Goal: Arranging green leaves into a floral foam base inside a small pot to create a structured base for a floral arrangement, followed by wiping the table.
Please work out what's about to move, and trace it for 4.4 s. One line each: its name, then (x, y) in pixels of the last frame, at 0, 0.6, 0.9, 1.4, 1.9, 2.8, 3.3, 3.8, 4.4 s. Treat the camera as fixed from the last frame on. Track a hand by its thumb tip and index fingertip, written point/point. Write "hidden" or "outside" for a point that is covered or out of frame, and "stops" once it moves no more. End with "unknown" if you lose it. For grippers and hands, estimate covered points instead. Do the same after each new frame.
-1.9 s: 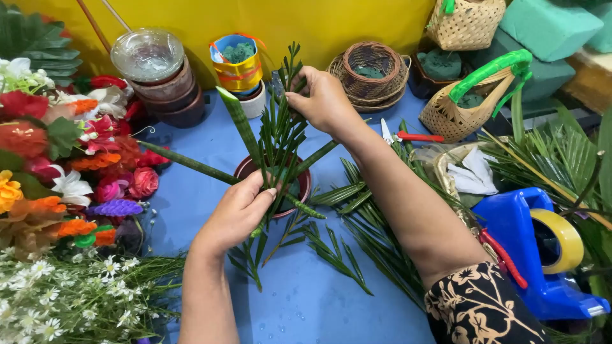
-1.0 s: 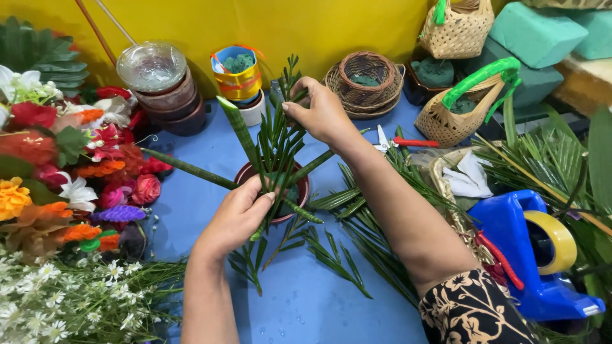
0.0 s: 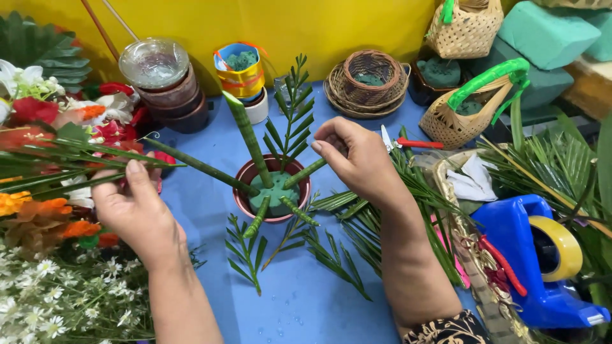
large trimmed palm frond: (67, 158) (169, 132) (184, 133) (196, 136) (194, 134) (197, 137) stops
left hand: (131, 165)/(127, 165) (202, 150)/(207, 148) (224, 157)/(222, 153) (232, 165)/(229, 160) (232, 167)/(227, 164) (233, 169)/(227, 174) (234, 169)/(229, 169) (236, 171)/(234, 173) (236, 169)/(235, 174)
right hand: (315, 144)/(316, 142) (317, 162)/(318, 160) (307, 160)/(306, 157) (292, 162)/(290, 156) (291, 163)/(289, 157) (292, 181)/(293, 179) (297, 202)/(298, 194) stops

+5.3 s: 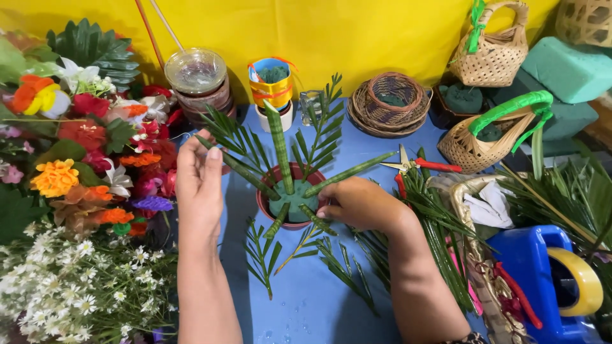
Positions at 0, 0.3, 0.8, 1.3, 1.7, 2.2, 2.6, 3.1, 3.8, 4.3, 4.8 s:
small maroon pot with floral foam: (292, 197) (292, 196) (292, 195) (285, 186) (289, 189) stops
large trimmed palm frond: (236, 141) (236, 141) (236, 141) (223, 134) (217, 132) stops
small trimmed palm frond: (347, 271) (347, 271) (347, 271) (347, 271) (347, 271) (347, 271) (339, 269) (335, 286) (335, 148) (334, 175) (341, 173)
thick green stalk with cut tip: (278, 144) (278, 144) (278, 144) (264, 135) stops
long pointed green stalk: (238, 167) (238, 171) (234, 173) (227, 161) stops
left hand: (211, 152)/(204, 135) (225, 156)/(201, 137) (215, 160)/(203, 141) (222, 162)/(201, 146) (208, 156)/(156, 128) (183, 162)/(150, 132) (174, 177)/(138, 140) (188, 184)/(162, 144) (296, 188)/(306, 168) (276, 189)/(294, 184) (270, 179)/(277, 160)
right hand: (321, 214)/(324, 208) (321, 213)/(325, 207) (319, 210)/(320, 201) (313, 197)/(313, 182) (352, 187)/(349, 177) (364, 205)/(363, 199) (338, 282)/(344, 248) (344, 309)/(331, 281) (355, 159)/(361, 129) (373, 175)/(372, 155) (378, 171)/(374, 157)

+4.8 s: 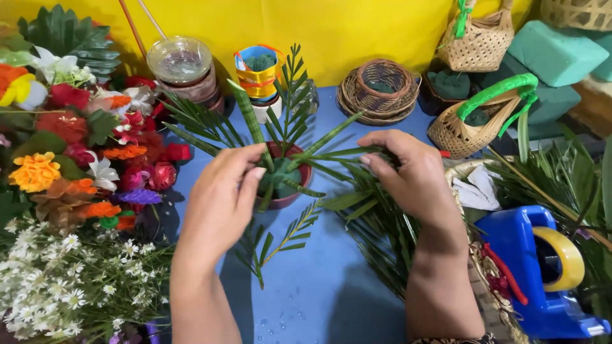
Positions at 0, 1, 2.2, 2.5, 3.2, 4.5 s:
small trimmed palm frond: (328, 160) (322, 177) (324, 176) (323, 175) (324, 172) (326, 170)
right hand: (366, 157)/(362, 144) (343, 169)/(339, 165) (344, 172)/(343, 165) (342, 171)/(341, 164) (350, 169)/(355, 165) (347, 164)/(349, 165)

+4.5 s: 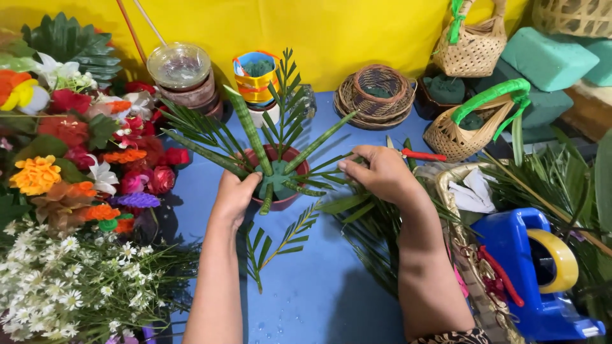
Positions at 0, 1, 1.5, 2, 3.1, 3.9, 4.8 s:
small trimmed palm frond: (323, 173) (322, 166) (322, 166) (329, 191) stops
left hand: (262, 175)/(255, 151) (259, 180)/(254, 164) (253, 184)/(250, 172) (260, 180)/(259, 165) (250, 169)/(257, 154) (265, 180)/(261, 160) (252, 189)/(251, 177)
right hand: (344, 167)/(346, 169) (351, 160)/(347, 150) (347, 159)/(346, 155) (376, 124)/(360, 133) (330, 77)/(329, 76) (249, 121)/(257, 116) (253, 115)/(252, 112)

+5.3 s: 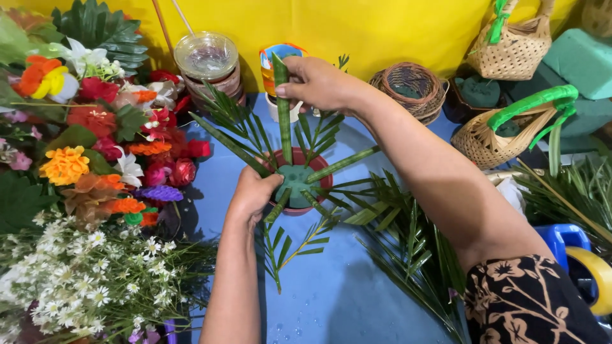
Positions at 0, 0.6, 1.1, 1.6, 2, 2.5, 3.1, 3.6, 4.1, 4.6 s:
thick green stalk with cut tip: (284, 111) (282, 115) (281, 117) (281, 120) (278, 120) (281, 119) (280, 120) (282, 127) (285, 114) (285, 114)
left hand: (280, 174)/(288, 159) (281, 175)/(269, 179) (279, 174)/(282, 168) (281, 175)/(280, 166) (283, 175)/(282, 166) (283, 174)/(281, 163) (255, 156)/(243, 162) (254, 160)/(254, 162) (253, 159)/(256, 159) (259, 160)/(259, 160)
right hand: (278, 90)/(283, 90) (273, 99)/(285, 87) (271, 102)/(280, 94) (273, 106)/(269, 93) (273, 107)/(272, 95) (272, 96)/(275, 73) (281, 103)/(285, 82) (267, 96)/(271, 70) (460, 52)/(456, 45) (370, 173)/(371, 133)

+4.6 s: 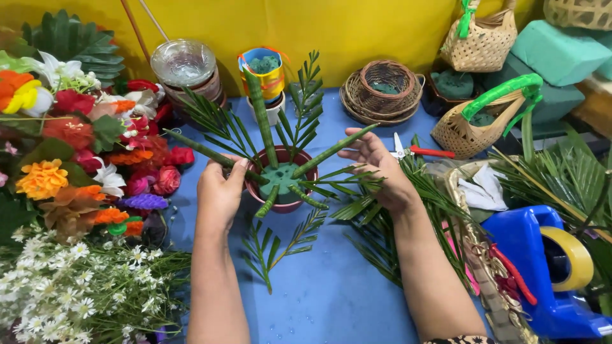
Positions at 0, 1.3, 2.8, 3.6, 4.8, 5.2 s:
right hand: (351, 170)/(350, 131) (341, 147)/(336, 146) (327, 156)/(325, 151) (317, 159)/(315, 153) (312, 162)/(314, 158) (313, 165)/(314, 155)

